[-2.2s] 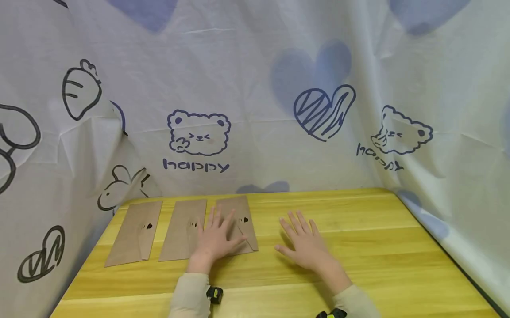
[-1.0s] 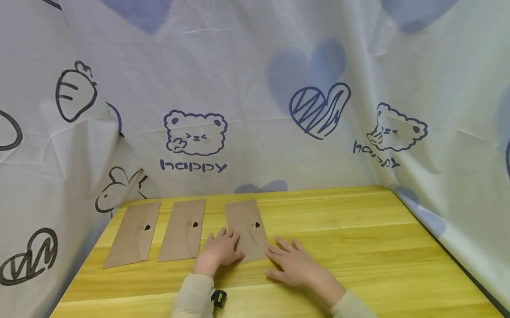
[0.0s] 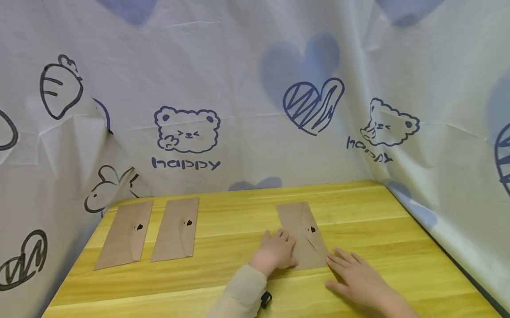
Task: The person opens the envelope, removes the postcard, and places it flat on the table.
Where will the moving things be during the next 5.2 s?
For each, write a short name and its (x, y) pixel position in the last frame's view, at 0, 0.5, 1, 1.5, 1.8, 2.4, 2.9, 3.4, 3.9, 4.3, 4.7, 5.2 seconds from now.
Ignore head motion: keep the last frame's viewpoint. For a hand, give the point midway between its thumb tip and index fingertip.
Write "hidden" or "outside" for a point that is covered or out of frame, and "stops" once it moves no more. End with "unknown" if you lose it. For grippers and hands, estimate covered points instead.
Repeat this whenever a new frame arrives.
brown envelope: (303, 234) (332, 238) (358, 242) (374, 241) stops
left hand: (293, 245) (322, 251) (349, 254) (366, 253) (371, 252) (370, 252) (368, 254) stops
right hand: (320, 266) (350, 270) (374, 272) (391, 269) (396, 266) (380, 245) (374, 236) (379, 232) (399, 222) (396, 234) (394, 238) (393, 238)

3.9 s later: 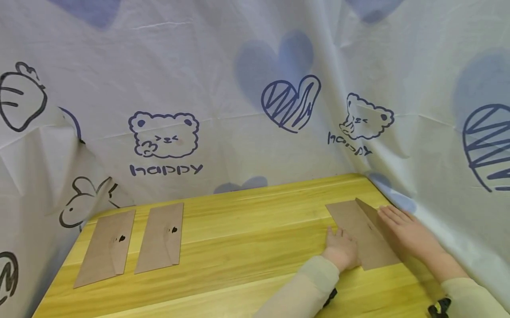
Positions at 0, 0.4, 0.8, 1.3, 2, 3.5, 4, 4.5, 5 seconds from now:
left hand: (353, 246) (353, 245) (352, 245) (350, 244) (376, 247) stops
right hand: (380, 213) (378, 225) (377, 229) (376, 228) (376, 228) (373, 227) stops

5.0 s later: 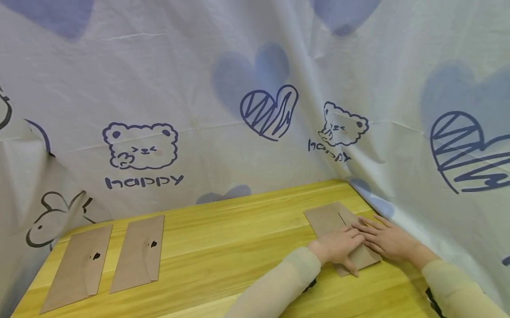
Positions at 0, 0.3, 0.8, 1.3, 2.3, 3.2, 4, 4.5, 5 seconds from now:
green postcard with white text: hidden hidden hidden (347, 225) (352, 231) (352, 231) (354, 231) (365, 233) (373, 230)
left hand: (356, 251) (356, 252) (356, 251) (354, 255) (349, 256) (348, 257) (348, 257) stops
right hand: (352, 234) (348, 232) (344, 232) (347, 230) (350, 228) (333, 207) (338, 210) (348, 210) (357, 205)

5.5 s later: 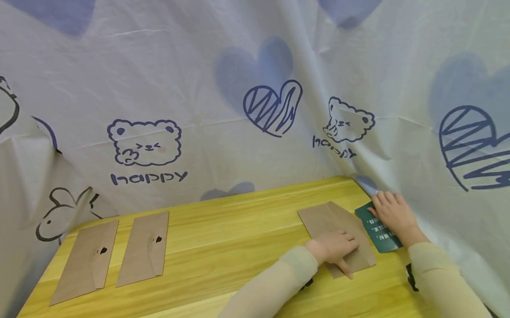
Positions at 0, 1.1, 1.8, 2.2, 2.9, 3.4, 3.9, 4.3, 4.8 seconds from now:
green postcard with white text: (380, 227) (373, 230) (373, 234) stops
left hand: (348, 257) (345, 259) (323, 236) (290, 225) (217, 229) (168, 226) (142, 225) (137, 229) (140, 244)
right hand: (366, 202) (357, 205) (348, 185) (333, 186) (267, 214) (221, 238) (179, 254) (159, 264) (159, 270)

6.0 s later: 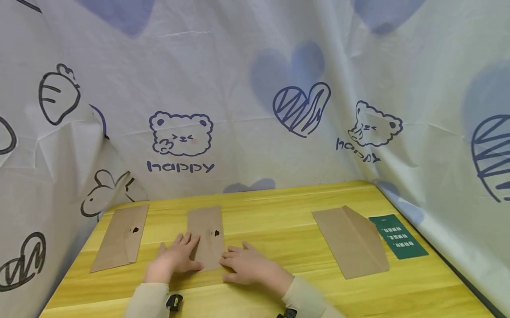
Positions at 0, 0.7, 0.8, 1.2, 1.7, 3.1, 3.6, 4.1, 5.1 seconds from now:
brown envelope: (206, 238) (232, 245) (236, 245) (247, 250) (253, 252) stops
left hand: (203, 246) (226, 252) (229, 253) (239, 257) (245, 260) unknown
right hand: (220, 264) (249, 272) (253, 273) (261, 279) (256, 273) (277, 252) (273, 244) stops

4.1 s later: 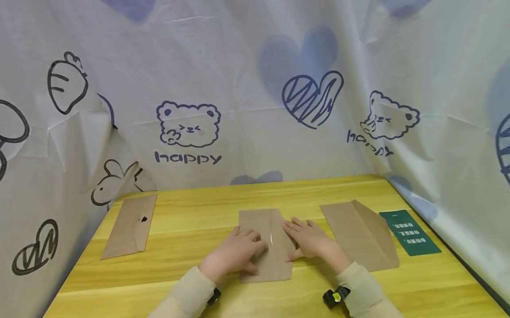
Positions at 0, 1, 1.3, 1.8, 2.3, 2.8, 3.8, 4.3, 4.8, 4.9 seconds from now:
left hand: (260, 256) (274, 263) stops
right hand: (280, 237) (282, 237) (281, 237) (281, 237) (281, 235) (276, 236) (270, 241) stops

